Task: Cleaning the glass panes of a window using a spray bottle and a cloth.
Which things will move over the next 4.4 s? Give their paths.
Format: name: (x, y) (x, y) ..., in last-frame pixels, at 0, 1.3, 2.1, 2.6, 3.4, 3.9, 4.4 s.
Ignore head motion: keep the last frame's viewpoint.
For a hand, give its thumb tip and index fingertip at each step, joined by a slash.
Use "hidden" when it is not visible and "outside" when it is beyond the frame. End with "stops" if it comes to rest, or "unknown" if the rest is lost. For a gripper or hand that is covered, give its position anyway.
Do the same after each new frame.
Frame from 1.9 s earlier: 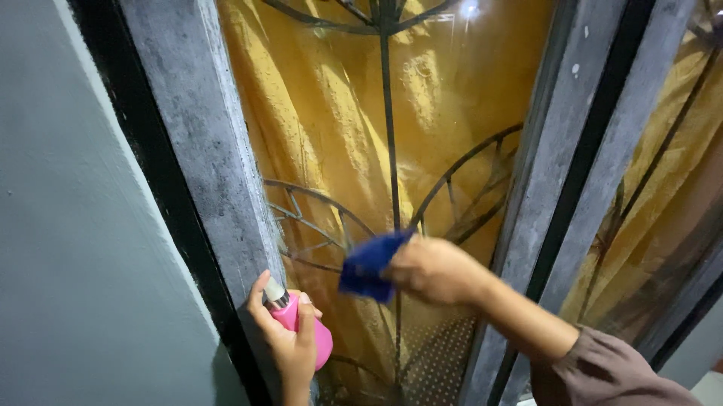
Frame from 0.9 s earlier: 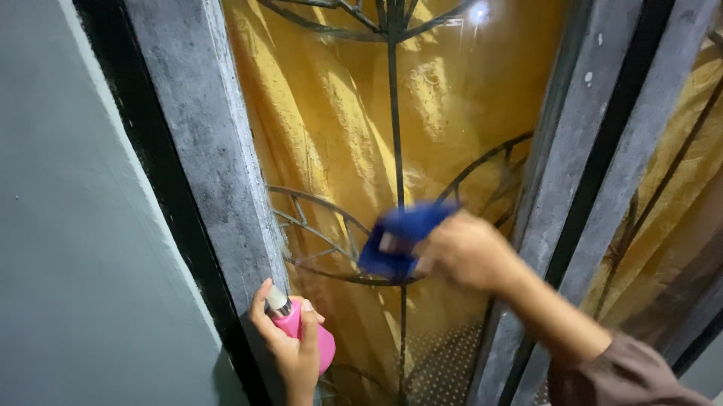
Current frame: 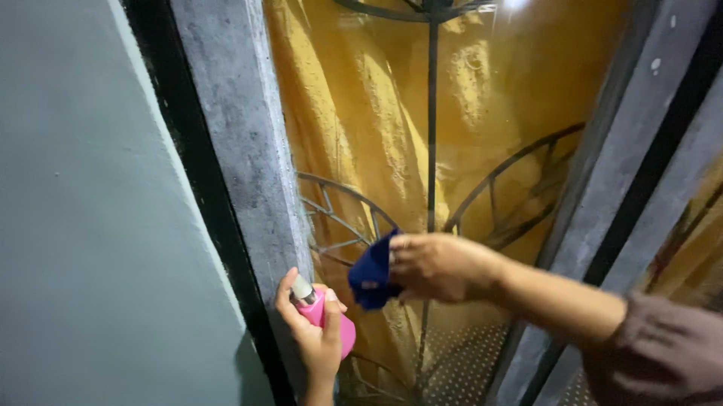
blue cloth: (376, 272) (491, 102) (434, 251) (551, 119) (522, 179) (410, 147) (418, 140)
right hand: (400, 301)/(365, 277) (488, 148)/(486, 135) (468, 271)/(445, 261) (536, 158)/(540, 116) (501, 210)/(518, 174) (412, 192)/(395, 165) (444, 160)/(416, 140)

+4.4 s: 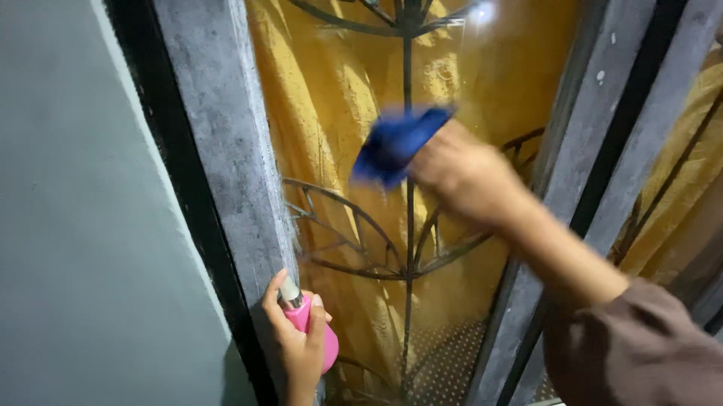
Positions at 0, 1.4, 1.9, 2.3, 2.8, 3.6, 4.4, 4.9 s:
pink spray bottle: (308, 325) (310, 325) (324, 326) (322, 325) (311, 327) (307, 325) (311, 323) (328, 287)
blue cloth: (398, 145) (526, 67) (453, 244) (438, 230) (501, 68) (361, 181) (386, 176) (452, 115)
left hand: (317, 301)/(283, 275) (317, 299)/(281, 272) (348, 301)/(295, 266) (358, 301)/(297, 266) (340, 298)/(304, 271) (329, 296)/(302, 272) (335, 294)/(307, 268) (331, 266)/(308, 232)
right hand: (423, 164)/(395, 145) (545, 125)/(530, 111) (493, 276)/(455, 255) (458, 246)/(435, 227) (498, 122)/(500, 98) (377, 225)/(346, 190) (395, 212)/(372, 168) (439, 178)/(435, 107)

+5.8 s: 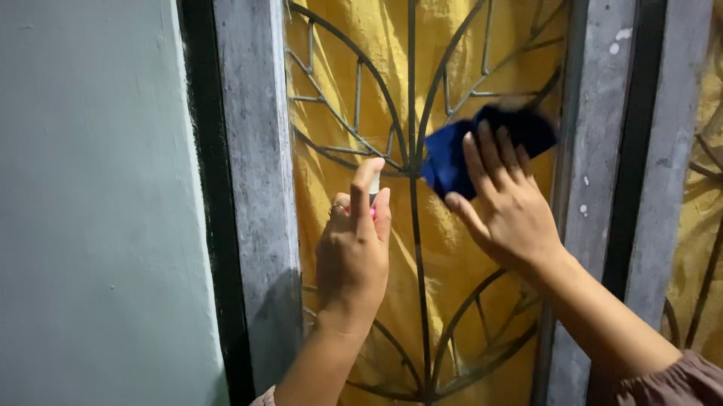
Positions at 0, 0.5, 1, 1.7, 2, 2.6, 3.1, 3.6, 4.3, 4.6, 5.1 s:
pink spray bottle: (368, 214) (350, 204) (311, 251) (303, 254) (302, 253) (332, 227) (332, 222) (307, 245) (306, 244) (308, 246) (307, 233)
blue cloth: (483, 148) (479, 212) (472, 104) (446, 58) (351, 222) (455, 257) (479, 258) (505, 127) (467, 162) (414, 222) (429, 238)
left hand: (385, 193)/(370, 159) (362, 184)/(350, 156) (314, 200)/(303, 174) (299, 205)/(296, 176) (299, 203)/(295, 174) (346, 201)/(338, 174) (344, 190)/(335, 163) (318, 197)/(308, 169) (321, 197)/(311, 170) (316, 195)/(302, 168) (318, 203)/(301, 175)
right hand: (454, 192)/(477, 130) (470, 253)/(480, 215) (434, 149)/(463, 147) (407, 96)/(433, 48) (346, 268)/(333, 216) (447, 308)/(444, 250) (475, 307)/(476, 262) (474, 171)/(504, 119) (425, 223)/(437, 172) (415, 260)/(405, 223) (407, 279)/(414, 239)

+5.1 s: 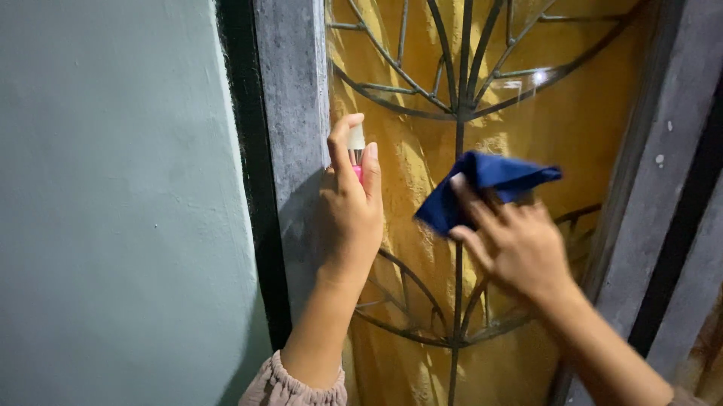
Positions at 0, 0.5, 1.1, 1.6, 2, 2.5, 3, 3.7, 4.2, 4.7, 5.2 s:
pink spray bottle: (357, 180) (363, 188) (359, 201) (343, 202) (348, 206) (360, 209) (353, 218) (350, 217) (354, 213) stops
blue cloth: (480, 191) (425, 240) (492, 111) (392, 166) (411, 175) (588, 121) (551, 185) (544, 172) (548, 218) (533, 226) (539, 226)
left hand: (369, 147)/(352, 116) (373, 146)/(356, 114) (376, 149)/(365, 120) (361, 151)/(346, 116) (364, 156)/(351, 124) (375, 164)/(363, 132) (372, 168)/(361, 138) (368, 169)/(356, 138) (367, 167)/(355, 137) stops
right hand: (454, 233)/(463, 192) (424, 277)/(413, 232) (446, 190)/(445, 128) (425, 191)/(400, 176) (404, 261)/(380, 192) (542, 174)/(573, 128) (514, 231)/(539, 183) (483, 213)/(526, 195) (489, 253)/(524, 256) (486, 253)/(522, 230) (497, 246)/(529, 219)

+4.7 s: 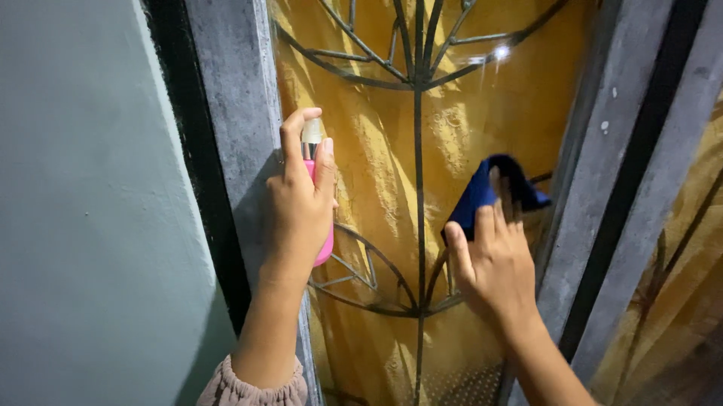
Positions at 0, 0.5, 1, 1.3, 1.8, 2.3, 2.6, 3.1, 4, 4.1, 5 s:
pink spray bottle: (316, 194) (318, 190) (318, 193) (318, 192) (317, 195) (311, 198) (344, 237) (390, 311) (396, 335) (397, 342) (411, 367)
blue cloth: (495, 197) (500, 197) (499, 194) (494, 212) (539, 110) (407, 330) (488, 268) (483, 313) (467, 327) (481, 308) (476, 318)
left hand: (325, 144)/(311, 113) (327, 141)/(312, 110) (328, 143)/(312, 112) (329, 142)/(313, 111) (328, 145)/(314, 112) (320, 150)/(305, 117) (353, 192)/(341, 162) (404, 291)/(389, 264) (409, 314)/(396, 288) (410, 318)/(396, 291) (417, 327)/(402, 302)
right hand: (451, 225)/(485, 201) (462, 218)/(491, 190) (461, 218)/(490, 179) (460, 234)/(491, 197) (471, 147)/(513, 133) (413, 364)/(405, 327) (457, 307)/(477, 263) (454, 340)/(476, 303) (461, 362)/(458, 324) (470, 342)/(475, 308) (460, 348)/(464, 315)

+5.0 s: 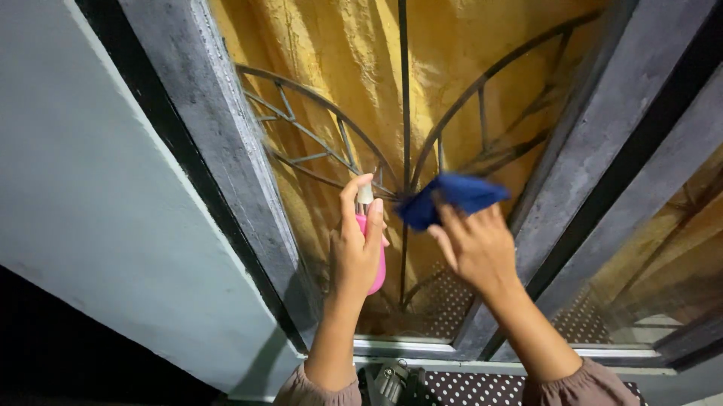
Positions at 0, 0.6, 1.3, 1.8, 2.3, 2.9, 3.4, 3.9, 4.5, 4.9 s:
pink spray bottle: (368, 239) (365, 236) (335, 220) (291, 67) outside outside outside outside outside outside
blue cloth: (451, 201) (483, 165) (494, 90) outside outside outside outside (496, 16) (497, 29) (493, 35)
left hand: (379, 203)/(368, 177) (375, 199)/(365, 175) (342, 181)/(331, 155) outside outside outside outside outside unknown
right hand: (429, 228)/(439, 196) (453, 195)/(475, 158) (446, 133)/(472, 97) outside outside outside outside (428, 100)/outside (436, 105)/(502, 2) (435, 108)/(494, 8)

